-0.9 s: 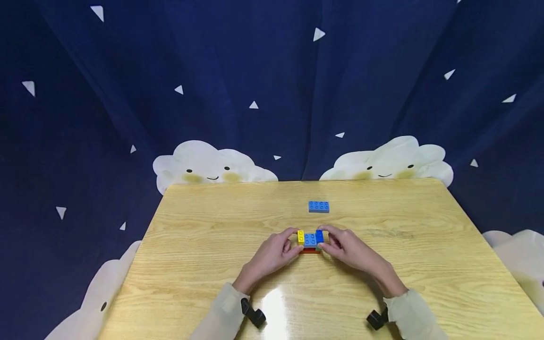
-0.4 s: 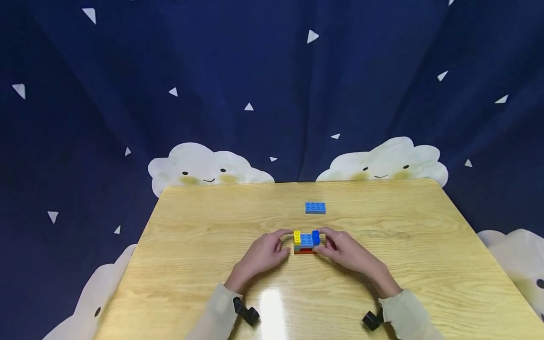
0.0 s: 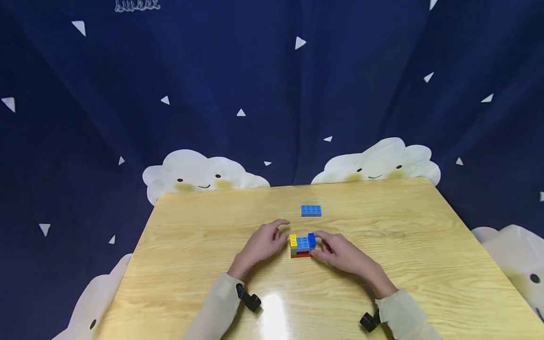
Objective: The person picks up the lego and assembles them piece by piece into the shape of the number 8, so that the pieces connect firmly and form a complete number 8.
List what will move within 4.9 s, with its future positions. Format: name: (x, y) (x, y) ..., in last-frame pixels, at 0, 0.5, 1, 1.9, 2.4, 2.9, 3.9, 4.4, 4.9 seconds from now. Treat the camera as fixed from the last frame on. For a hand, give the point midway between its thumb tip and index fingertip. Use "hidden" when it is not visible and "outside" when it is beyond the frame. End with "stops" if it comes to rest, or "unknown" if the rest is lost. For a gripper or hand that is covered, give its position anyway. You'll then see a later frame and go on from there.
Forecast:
light blue 2x4 lego brick: (311, 211) (311, 211) (311, 211) (299, 216) (290, 214) (300, 232) stops
left hand: (291, 229) (298, 215) (306, 209) (296, 218) (285, 216) (295, 234) stops
right hand: (313, 249) (313, 249) (315, 250) (312, 245) (310, 245) (309, 245) (305, 244) (306, 244) (307, 236)

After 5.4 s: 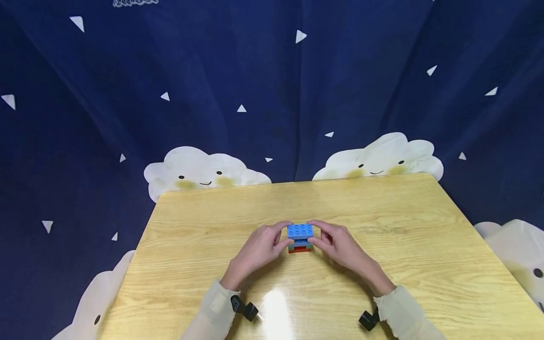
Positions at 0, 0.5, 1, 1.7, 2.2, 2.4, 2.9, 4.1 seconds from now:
light blue 2x4 lego brick: (300, 230) (300, 231) (299, 231) (299, 230) (299, 230) (299, 231) (295, 225) (289, 220)
multicolored lego assembly: (300, 245) (300, 245) (300, 245) (300, 245) (300, 245) (299, 244) (298, 245) (290, 236)
left hand: (295, 233) (295, 232) (295, 232) (294, 231) (294, 232) (293, 233) (289, 234) (285, 242)
right hand: (310, 232) (309, 231) (309, 231) (308, 233) (308, 232) (307, 238) (307, 240) (301, 241)

